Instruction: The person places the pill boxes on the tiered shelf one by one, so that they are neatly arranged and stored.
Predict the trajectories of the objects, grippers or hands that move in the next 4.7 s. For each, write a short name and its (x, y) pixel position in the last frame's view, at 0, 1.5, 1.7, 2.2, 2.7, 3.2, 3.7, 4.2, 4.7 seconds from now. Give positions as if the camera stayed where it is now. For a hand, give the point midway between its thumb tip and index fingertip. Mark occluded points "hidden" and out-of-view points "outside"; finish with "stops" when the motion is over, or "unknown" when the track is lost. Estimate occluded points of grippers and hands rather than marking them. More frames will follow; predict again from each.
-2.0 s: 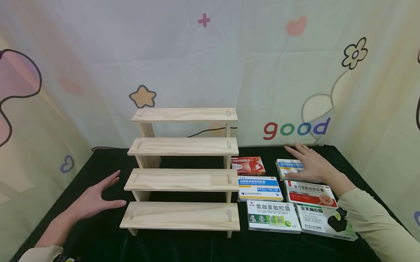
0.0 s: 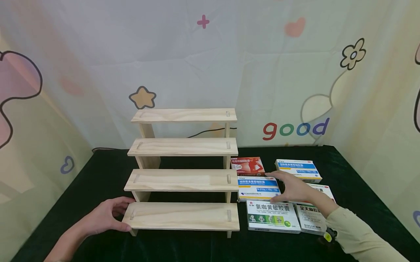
blue and white pill box: (259, 188) (261, 185) (263, 182) (269, 171) (269, 159) (273, 148) (273, 133) (264, 121) (251, 114)
right hand: (265, 182) (265, 180) (267, 177) (273, 166) (275, 157) (280, 146) (280, 132) (272, 120) (260, 113)

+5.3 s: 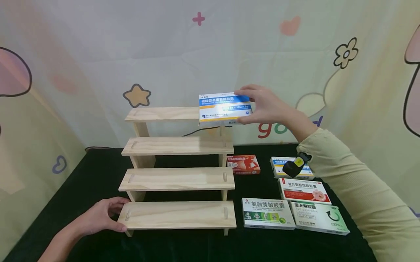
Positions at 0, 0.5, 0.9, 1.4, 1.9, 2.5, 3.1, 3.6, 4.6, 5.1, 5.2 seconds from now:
blue and white pill box: (225, 108) (207, 106) (199, 105) (180, 105) (168, 106) (160, 107) (158, 108) (155, 109) stops
right hand: (236, 109) (219, 109) (211, 107) (194, 107) (184, 108) (176, 109) (174, 109) (172, 111) stops

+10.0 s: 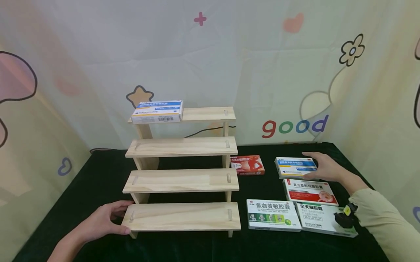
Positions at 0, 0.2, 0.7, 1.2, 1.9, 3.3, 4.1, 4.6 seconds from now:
blue and white pill box: (297, 167) (297, 167) (297, 167) (295, 166) (295, 166) (287, 154) (282, 141) (281, 137)
right hand: (297, 162) (297, 162) (293, 163) (291, 164) (292, 165) (285, 152) (282, 139) (281, 136)

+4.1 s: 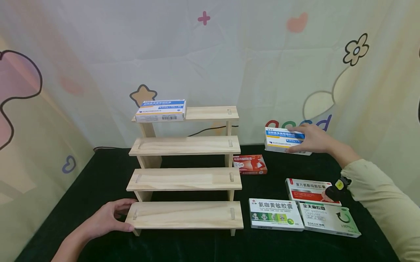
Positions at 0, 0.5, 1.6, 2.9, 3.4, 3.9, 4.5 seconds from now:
blue and white pill box: (287, 140) (286, 136) (278, 118) (249, 107) (237, 107) (225, 107) (215, 108)
right hand: (284, 139) (283, 135) (277, 120) (250, 109) (241, 109) (231, 108) (220, 109)

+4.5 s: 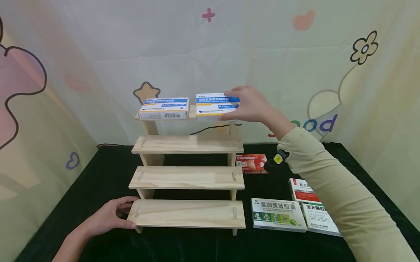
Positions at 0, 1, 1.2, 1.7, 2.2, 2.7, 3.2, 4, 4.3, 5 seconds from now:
right hand: (223, 108) (218, 109) (218, 109) (218, 109) (218, 109) (219, 109) (218, 109) (236, 108) (247, 113) (260, 132)

